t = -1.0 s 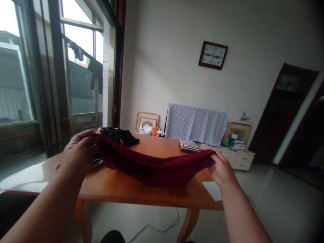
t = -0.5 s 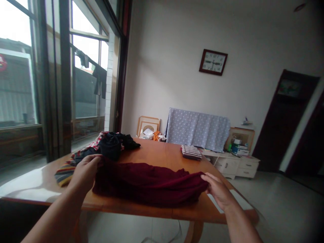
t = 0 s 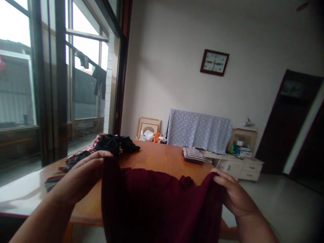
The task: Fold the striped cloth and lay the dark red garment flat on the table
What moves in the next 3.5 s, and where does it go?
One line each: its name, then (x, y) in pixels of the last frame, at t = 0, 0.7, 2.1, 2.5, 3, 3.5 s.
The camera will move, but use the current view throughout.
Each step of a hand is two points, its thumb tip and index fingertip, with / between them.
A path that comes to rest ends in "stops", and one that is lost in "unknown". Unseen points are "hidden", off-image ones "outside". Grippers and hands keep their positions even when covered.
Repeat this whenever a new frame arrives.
dark red garment: (161, 206) (148, 200) (151, 196) (157, 176) (156, 175) (153, 188)
left hand: (107, 163)/(111, 159) (159, 166)/(156, 170) (153, 139)/(159, 141) (119, 131)/(124, 130) unknown
right hand: (213, 178)/(210, 175) (176, 175)/(174, 180) (162, 178)/(163, 172) (206, 151)/(205, 148) (231, 162)/(225, 160) (189, 152)/(188, 152)

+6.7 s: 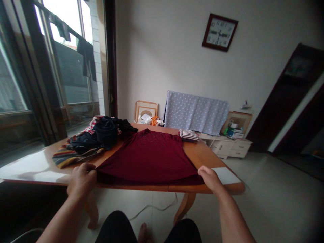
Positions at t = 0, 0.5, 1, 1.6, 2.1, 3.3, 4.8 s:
left hand: (96, 171)/(96, 168) (102, 158)/(101, 157) (126, 166)/(122, 164) (125, 167)/(121, 165) (131, 172)/(131, 170) (93, 181)/(93, 175) (99, 172)/(100, 170)
right hand: (199, 172)/(199, 175) (204, 169)/(203, 173) (197, 172)/(197, 174) (205, 172)/(205, 175) (199, 173)/(199, 175) (158, 186)/(157, 182) (169, 176)/(169, 177)

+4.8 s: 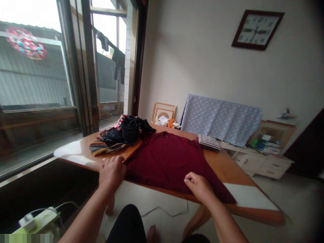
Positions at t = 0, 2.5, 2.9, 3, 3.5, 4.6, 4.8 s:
dark red garment: (170, 163) (172, 164) (175, 172) (172, 169) (167, 163) (173, 167) (167, 155)
left hand: (124, 165)/(125, 163) (140, 163)/(138, 164) (140, 161)/(139, 163) (142, 160)/(139, 163) (143, 160)/(139, 162) (142, 161)/(139, 162) (143, 156)/(141, 156)

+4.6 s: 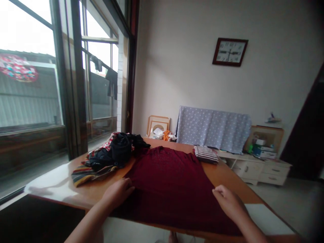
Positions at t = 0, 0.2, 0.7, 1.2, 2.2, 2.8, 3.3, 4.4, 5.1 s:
dark red garment: (171, 188) (164, 173) stops
pile of dark and patterned clothes: (110, 154) (110, 154) (111, 153) (114, 147) (114, 147) (117, 154) (110, 159) (111, 152) (111, 152)
left hand: (133, 188)/(130, 189) (134, 181)/(132, 181) (135, 155)/(136, 155) (134, 149)/(140, 147) (138, 146)/(138, 143) (124, 143)/(124, 140) (116, 144)/(111, 145) (141, 143)/(141, 144) (137, 142)/(138, 140)
right hand: (215, 191)/(215, 196) (195, 181)/(195, 186) (168, 164)/(167, 167) stops

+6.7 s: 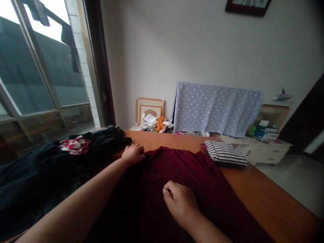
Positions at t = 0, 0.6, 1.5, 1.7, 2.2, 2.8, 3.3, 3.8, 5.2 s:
dark red garment: (165, 197) (164, 195) (165, 194) (165, 194) (166, 194) (164, 198) (162, 198) (163, 198) (154, 224)
left hand: (144, 156)/(144, 154) (135, 146)/(134, 147) (149, 148)/(150, 149) (149, 145)/(149, 146) (150, 144)/(149, 144) (130, 141)/(131, 142) (120, 152)/(119, 153) (138, 153)/(139, 150) (123, 186)/(121, 173)

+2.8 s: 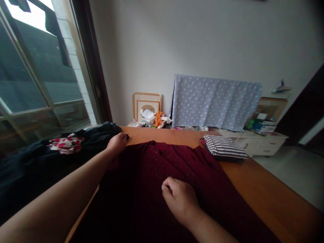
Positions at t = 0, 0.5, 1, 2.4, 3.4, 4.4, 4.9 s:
dark red garment: (163, 194) (161, 195) (161, 195) (153, 219) (156, 232) outside outside
left hand: (126, 138)/(127, 139) (116, 149)/(114, 151) (135, 150)/(136, 148) (119, 186)/(117, 171) (117, 186)/(116, 171) outside unknown
right hand: (167, 188)/(164, 192) (167, 188)/(164, 192) (167, 188)/(164, 192) (166, 193)/(163, 193) (199, 201)/(194, 199) unknown

